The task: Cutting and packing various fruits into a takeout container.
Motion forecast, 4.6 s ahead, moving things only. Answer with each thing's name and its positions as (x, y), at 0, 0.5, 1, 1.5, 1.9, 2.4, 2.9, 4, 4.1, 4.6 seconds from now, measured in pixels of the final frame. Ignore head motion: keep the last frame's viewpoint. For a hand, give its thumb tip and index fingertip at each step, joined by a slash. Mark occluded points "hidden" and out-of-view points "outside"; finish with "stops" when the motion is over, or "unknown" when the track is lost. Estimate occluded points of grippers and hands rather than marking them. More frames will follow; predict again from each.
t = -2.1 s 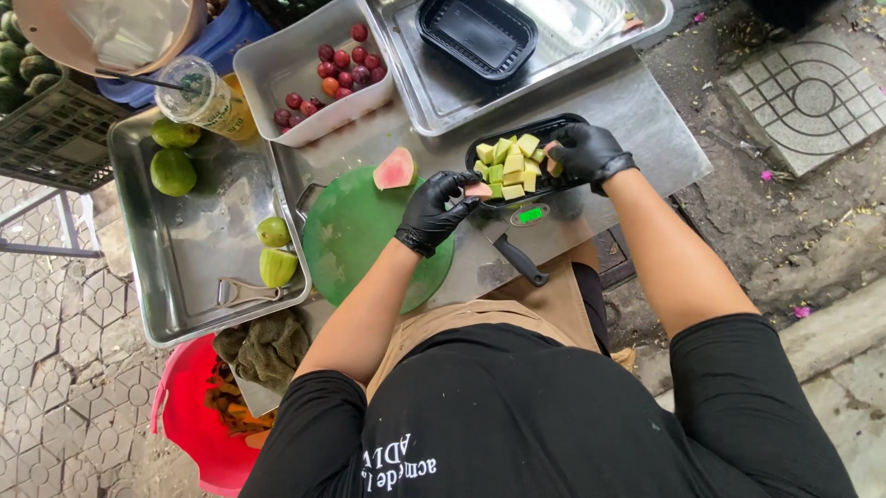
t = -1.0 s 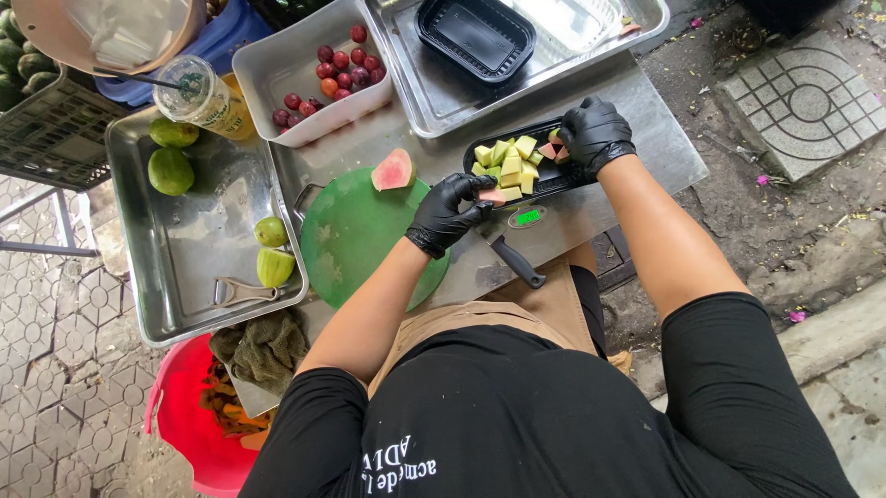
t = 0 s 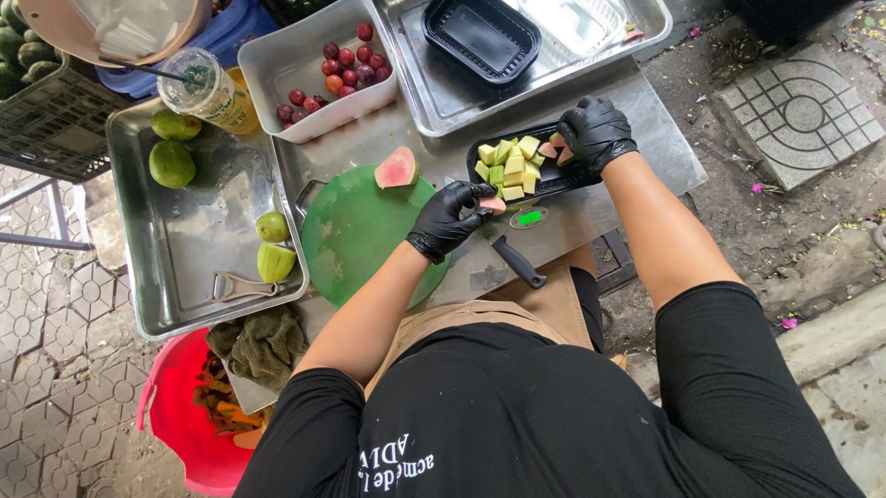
pink guava wedge: (396, 169) (396, 169) (396, 169) (396, 169) (396, 169) (396, 169) (396, 169) (419, 159) (411, 168) (411, 183)
small pink guava chunk: (493, 203) (490, 207) (488, 209) (488, 210) (489, 210) (494, 209) (500, 215) (559, 172) stops
left hand: (490, 216)/(493, 191) (486, 218)/(490, 195) (484, 219)/(488, 196) (483, 220)/(488, 198) (483, 222)/(487, 198) (488, 221)/(493, 198) (495, 229)/(500, 205) (434, 162)/(424, 135) (425, 189)/(389, 144) (432, 208)/(391, 147)
right hand: (562, 129)/(569, 125) (561, 140)/(561, 131) (543, 153)/(551, 134) (556, 155)/(560, 136) (539, 166)/(549, 151) (546, 164)/(553, 150) (541, 174)/(544, 155) (563, 254)/(558, 245) (527, 278)/(528, 255) (521, 276)/(517, 246)

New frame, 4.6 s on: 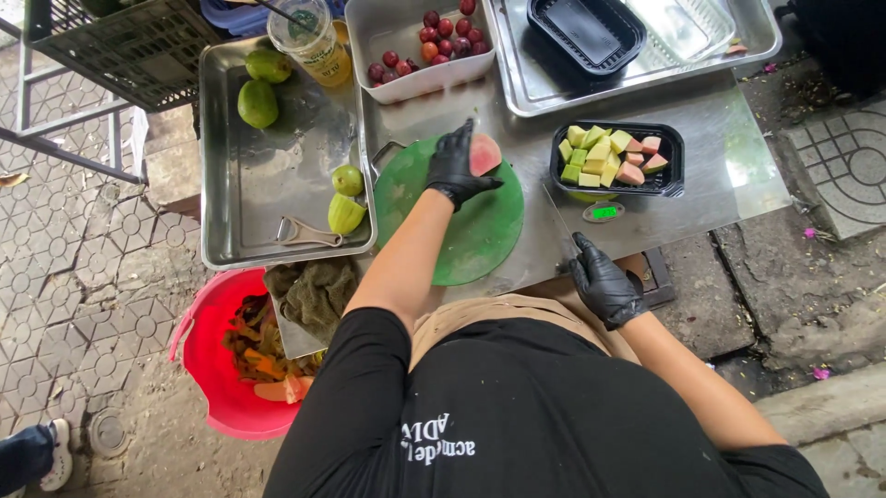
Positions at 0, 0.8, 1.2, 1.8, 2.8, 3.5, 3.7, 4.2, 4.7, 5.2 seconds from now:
black-handled kitchen knife: (565, 232) (425, 236) (418, 232) (418, 235) (550, 226) (716, 237) (634, 215) (467, 224) (434, 235) (432, 233)
pink guava wedge: (483, 155) (418, 215) (425, 216) (455, 189) (455, 189) (455, 189) (468, 193) (422, 222) stops
cut pink guava pieces: hidden hidden hidden (411, 216) (446, 203) (629, 171) stops
left hand: (498, 184)/(470, 116) (419, 251)/(389, 215) (423, 247)/(398, 226) (393, 231)/(372, 200) (458, 215)/(452, 188) (564, 147)/(569, 119) (482, 200)/(481, 163) (429, 233)/(417, 208) (426, 233)/(412, 223) (420, 249)/(399, 220)
right hand: (574, 266)/(576, 235) (468, 265)/(447, 234) (459, 256)/(433, 224) (459, 258)/(435, 223) (556, 267)/(564, 223) (679, 281)/(723, 245) (617, 267)/(645, 222) (495, 261)/(488, 218) (476, 267)/(454, 229) (469, 260)/(449, 229)

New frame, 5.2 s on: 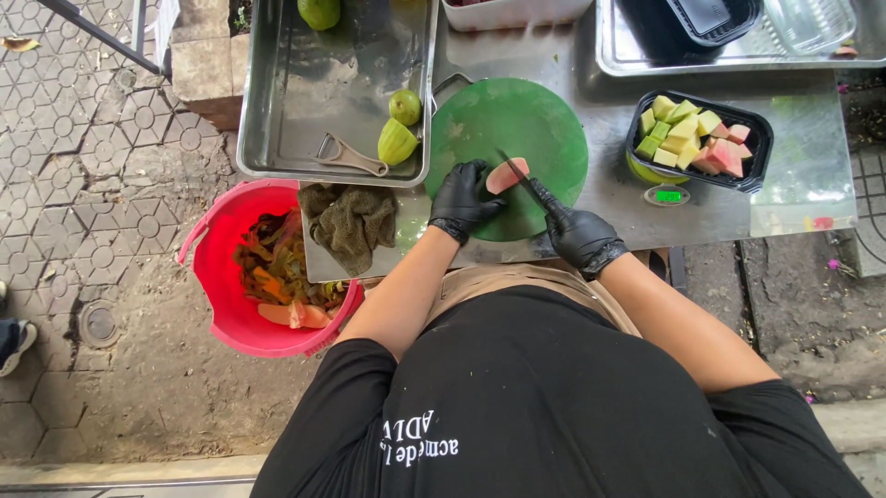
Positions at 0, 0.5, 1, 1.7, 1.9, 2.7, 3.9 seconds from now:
black-handled kitchen knife: (530, 185) (517, 192) (684, 208) (851, 250) (840, 200) (805, 87) (638, 220)
pink guava wedge: (507, 174) (504, 171) (570, 154) (771, 141) (751, 129) (755, 134) (755, 126)
left hand: (501, 202)/(484, 168) (496, 194)/(477, 177) (587, 166)/(588, 137) (772, 157)/(790, 133) (741, 138)/(777, 114) (740, 129)/(756, 113) (527, 193)/(529, 174)
right hand: (550, 222)/(537, 186) (541, 226)/(529, 195) (674, 261)/(700, 212) (807, 286)/(879, 262) (801, 239)/(867, 208) (768, 141)/(856, 88) (635, 267)/(648, 226)

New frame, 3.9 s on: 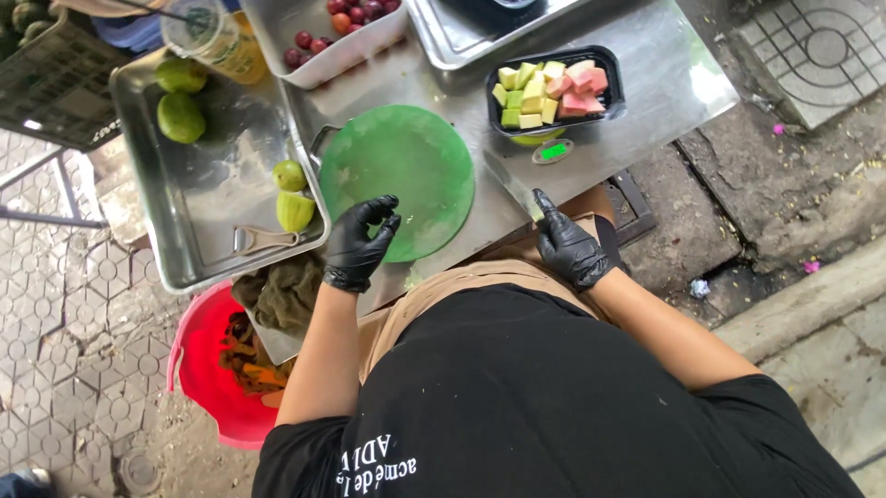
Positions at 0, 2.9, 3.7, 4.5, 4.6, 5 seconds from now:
black-handled kitchen knife: (522, 196) hidden (365, 117) (399, 179) (386, 181) (376, 185)
round yellow-green guava: hidden outside (336, 168) (359, 169) (354, 171) (354, 175)
left hand: (397, 219)/(392, 201) (415, 207)/(415, 185) (304, 162)/(337, 136) (361, 177)/(340, 154) (358, 178)/(335, 157) (356, 182)/(334, 161)
right hand: (539, 239)/(532, 198) outside (328, 194)/(292, 140) (431, 211)/(416, 172) (424, 213)/(404, 169) (425, 221)/(395, 181)

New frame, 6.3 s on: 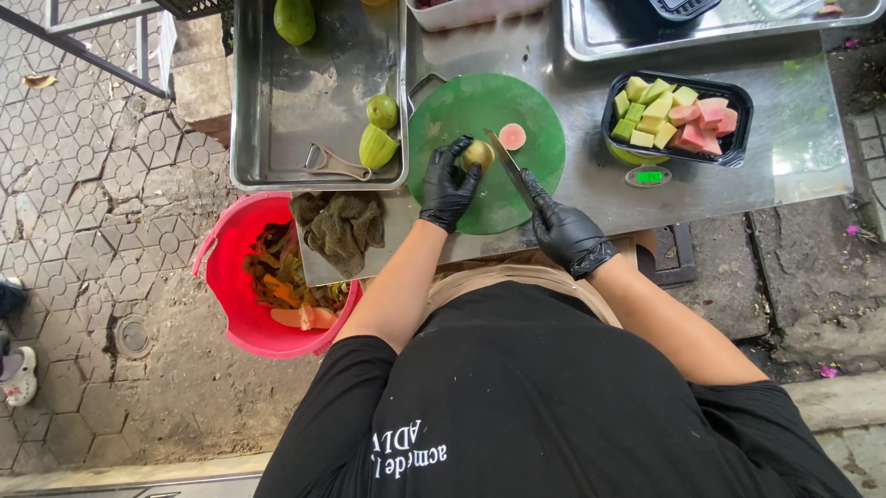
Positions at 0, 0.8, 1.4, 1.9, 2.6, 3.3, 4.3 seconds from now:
black-handled kitchen knife: (516, 178) (499, 175) (572, 165) (565, 167) (471, 191) (469, 190) (487, 182)
round yellow-green guava: (476, 155) (466, 160) (455, 168) (445, 174) (445, 174) (449, 170) (474, 162)
round pink guava end slice: (512, 137) (512, 137) (512, 137) (526, 187) hidden hidden hidden
left hand: (479, 171)/(465, 140) (476, 170)/(460, 149) (507, 163)/(506, 132) (512, 155)/(520, 144) (315, 234)/(287, 219) (450, 185)/(439, 159) (475, 184)/(461, 161)
right hand: (536, 218)/(526, 172) (519, 217)/(509, 175) (591, 224)/(562, 187) (591, 226)/(558, 191) (503, 223)/(481, 182) (495, 215)/(473, 180) (513, 213)/(496, 176)

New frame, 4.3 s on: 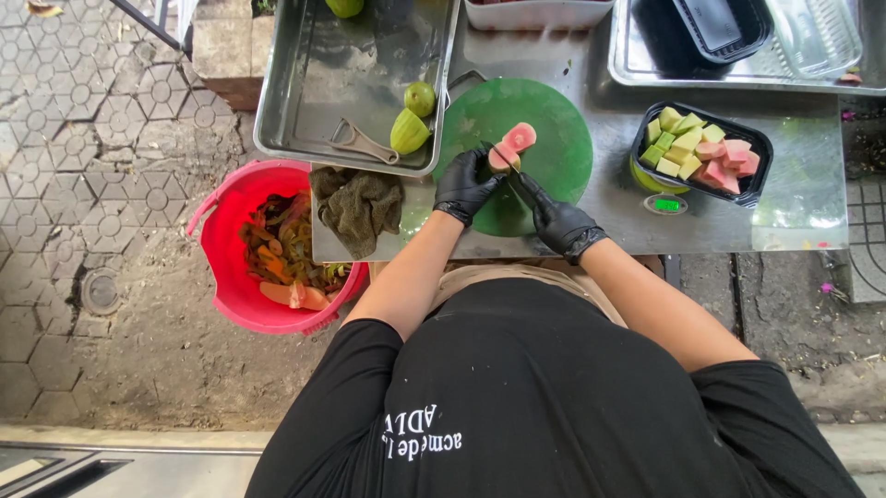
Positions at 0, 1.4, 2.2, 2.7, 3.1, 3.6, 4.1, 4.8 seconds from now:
black-handled kitchen knife: (516, 177) (555, 180) (557, 211) (662, 212) (750, 256) (781, 277) (842, 218) (814, 122)
round yellow-green guava: (503, 158) (512, 175) (509, 177) (561, 157) (787, 142) (774, 158) (771, 153) (772, 149)
left hand: (502, 178)/(491, 154) (507, 189)/(509, 162) (510, 193)/(499, 160) (563, 165)/(569, 151) (791, 135)/(793, 132) (783, 157)/(774, 153) (761, 143)/(786, 138) (729, 140)/(731, 139)
right hand: (534, 213)/(523, 174) (581, 223)/(567, 183) (574, 250)/(569, 208) (658, 260)/(675, 220) (734, 297)/(763, 266) (760, 314)/(788, 290) (798, 256)/(852, 230) (769, 154)/(829, 125)

